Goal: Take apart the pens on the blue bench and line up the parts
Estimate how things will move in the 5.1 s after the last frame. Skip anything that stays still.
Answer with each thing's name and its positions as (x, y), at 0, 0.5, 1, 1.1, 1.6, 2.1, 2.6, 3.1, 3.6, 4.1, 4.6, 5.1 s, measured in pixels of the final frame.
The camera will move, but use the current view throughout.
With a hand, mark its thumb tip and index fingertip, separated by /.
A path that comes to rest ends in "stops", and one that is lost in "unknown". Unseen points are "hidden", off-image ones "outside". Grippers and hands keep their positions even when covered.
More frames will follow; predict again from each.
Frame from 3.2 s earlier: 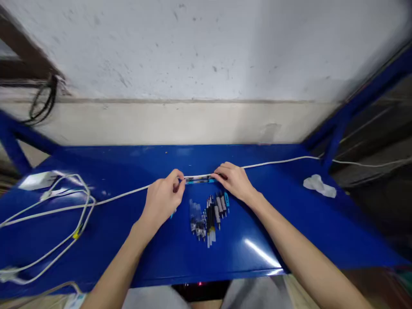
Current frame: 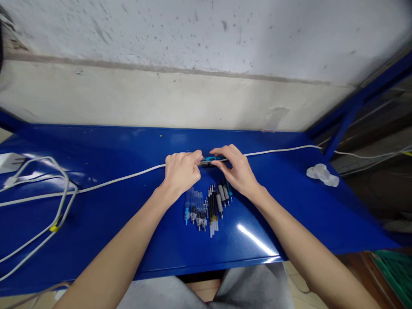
clear pen barrel with blue clicker: (201, 160) (207, 161) (206, 162) (206, 163) (204, 163) (197, 153) (190, 143) (193, 146) (194, 147) (194, 147) (197, 149) hidden
blue pen grip section: (210, 159) (212, 162) (214, 161) (215, 161) (213, 161) hidden hidden hidden hidden hidden (238, 175) (233, 187)
black ink refill: hidden hidden hidden hidden hidden hidden (196, 147) (201, 151) (200, 149) (200, 150) (204, 150) (208, 157)
small metal pen spring: hidden hidden hidden hidden hidden hidden (210, 146) (213, 149) (212, 148) (212, 148) (217, 150) (221, 156)
left hand: (192, 165)/(199, 165) (193, 165)/(199, 166) (195, 166)/(202, 166) (195, 166)/(201, 166) (195, 165)/(200, 167) (210, 159)/(211, 157) (182, 149)/(192, 152) (185, 152)/(195, 154) (186, 151)/(195, 153) (187, 151)/(196, 153) (190, 151)/(199, 155) (196, 155)/(204, 160)
right hand: (213, 160)/(210, 157) (212, 160)/(209, 163) (214, 161)/(210, 162) (213, 162)/(210, 162) (215, 161)/(211, 161) (216, 160)/(211, 159) (232, 147)/(227, 152) (204, 184)/(202, 186) (204, 190)/(203, 194) (201, 190)/(201, 191) (231, 174)/(234, 178) (226, 148)/(225, 151)

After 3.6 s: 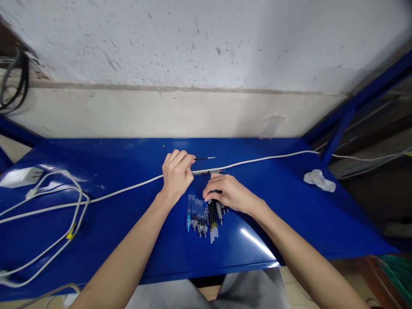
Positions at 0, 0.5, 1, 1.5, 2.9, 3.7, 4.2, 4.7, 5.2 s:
clear pen barrel with blue clicker: (194, 160) (194, 159) (197, 160) hidden hidden (180, 179) (179, 217) (184, 214) (184, 214)
blue pen grip section: hidden hidden (236, 184) (231, 198) stops
black ink refill: (200, 159) (200, 159) (204, 160) (208, 166) (213, 210) (213, 219) (213, 219) hidden hidden
small metal pen spring: (211, 158) (211, 158) (216, 160) (220, 166) hidden hidden hidden hidden hidden
left hand: (186, 162)/(196, 163) (187, 162)/(196, 163) (191, 162)/(199, 165) (196, 165)/(203, 169) (203, 163)/(207, 167) (185, 171)/(185, 171) (190, 184)/(184, 192) (194, 163)/(190, 172) (203, 169)/(201, 170)
right hand: (204, 198)/(203, 202) (201, 199)/(201, 199) (230, 181)/(233, 186) (223, 159)/(222, 162) (207, 187)/(207, 188) (218, 166)/(219, 172) (218, 167)/(220, 173) (221, 166)/(217, 165) (216, 172)/(215, 170)

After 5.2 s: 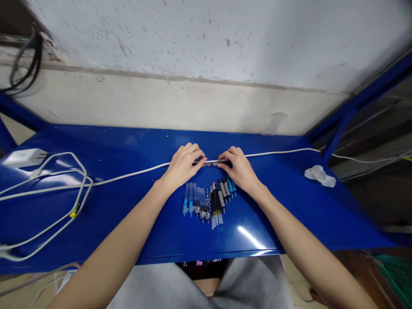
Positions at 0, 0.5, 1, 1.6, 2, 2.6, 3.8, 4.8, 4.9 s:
clear pen barrel with dark clicker: (205, 163) (205, 158) (209, 155) (202, 155) (196, 154) (204, 158) (203, 158) hidden hidden
dark gray pen grip section: (218, 163) (218, 157) (218, 157) (212, 156) (206, 154) (211, 158) (209, 158) (212, 152) (212, 153)
left hand: (205, 159)/(203, 161) (208, 160)/(206, 158) (210, 157)/(212, 152) (200, 155)/(199, 163) (196, 154)/(195, 163) (200, 157)/(198, 167) (202, 156)/(199, 165) (200, 154)/(211, 150) (200, 155)/(210, 151)
right hand: (219, 163)/(218, 161) (221, 155)/(220, 160) (218, 155)/(222, 165) (213, 157)/(213, 158) (209, 153)/(207, 158) (208, 159)/(209, 162) (211, 157)/(206, 158) (215, 155)/(209, 153) (215, 155)/(209, 154)

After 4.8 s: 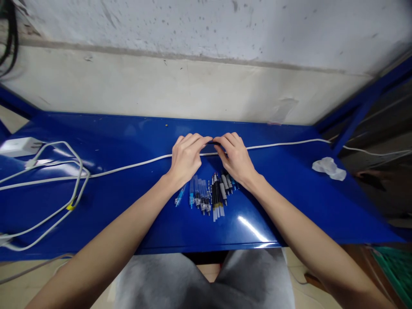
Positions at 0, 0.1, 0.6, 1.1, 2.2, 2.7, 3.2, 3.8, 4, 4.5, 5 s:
clear pen barrel with dark clicker: hidden hidden (199, 146) (194, 144) (185, 143) (178, 138) (183, 141) (190, 145) (195, 151) stops
dark gray pen grip section: (214, 142) (215, 142) (222, 146) (230, 151) hidden (236, 146) (246, 175) (240, 179) stops
black ink refill: hidden hidden (209, 144) (206, 141) (199, 129) (190, 125) (199, 130) (208, 135) (212, 144) (220, 163) (218, 176)
small metal pen spring: hidden hidden hidden (219, 138) (208, 185) (209, 183) hidden hidden hidden hidden hidden
left hand: (202, 144)/(213, 140) (202, 145)/(213, 141) (207, 144)/(205, 150) (197, 141)/(200, 149) (195, 134)/(198, 140) (186, 130)/(189, 135) (193, 134)/(197, 138) (202, 138)/(204, 143) (209, 144)/(210, 148) stops
right hand: (217, 145)/(211, 143) (218, 145)/(211, 144) (222, 143)/(216, 146) (220, 143)/(217, 148) (207, 182)/(207, 185) (225, 145)/(226, 148) (243, 169)/(243, 167) (228, 151)/(229, 149) (219, 144)/(217, 139) (220, 142)/(225, 152) (214, 150)/(219, 168)

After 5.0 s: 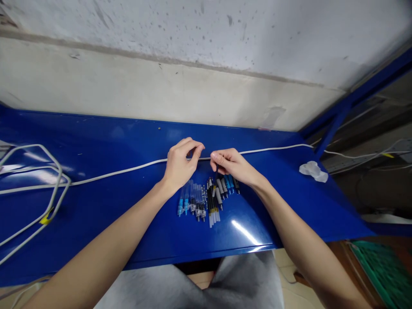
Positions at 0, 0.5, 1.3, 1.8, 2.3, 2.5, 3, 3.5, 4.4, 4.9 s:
black ink refill: (214, 181) (214, 185) (212, 192) (213, 202) hidden hidden hidden hidden hidden hidden
right hand: (210, 155)/(215, 172) (209, 158)/(214, 172) (201, 176)/(211, 182) (202, 174)/(212, 182) (202, 198)/(197, 179) (207, 227)/(194, 173) (205, 246)/(190, 186) (216, 221)/(201, 169) (210, 210)/(200, 170) (217, 151)/(209, 131)

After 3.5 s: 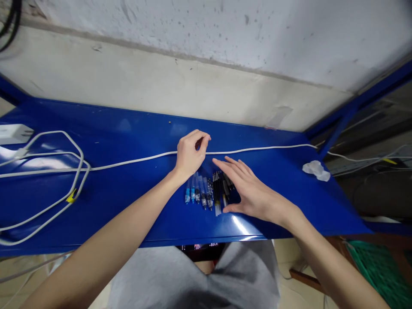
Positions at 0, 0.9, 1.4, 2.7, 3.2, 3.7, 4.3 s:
left hand: (209, 136)/(212, 143) (210, 136)/(213, 143) (210, 136)/(213, 142) (200, 143)/(189, 156) (201, 133)/(188, 148) (192, 134)/(196, 139) (189, 146)/(202, 139)
right hand: (223, 210)/(213, 161) (218, 200)/(210, 162) (227, 145)/(221, 126) (238, 141)/(230, 142) (238, 142)/(230, 142) (248, 140)/(238, 127) (245, 156)/(229, 145)

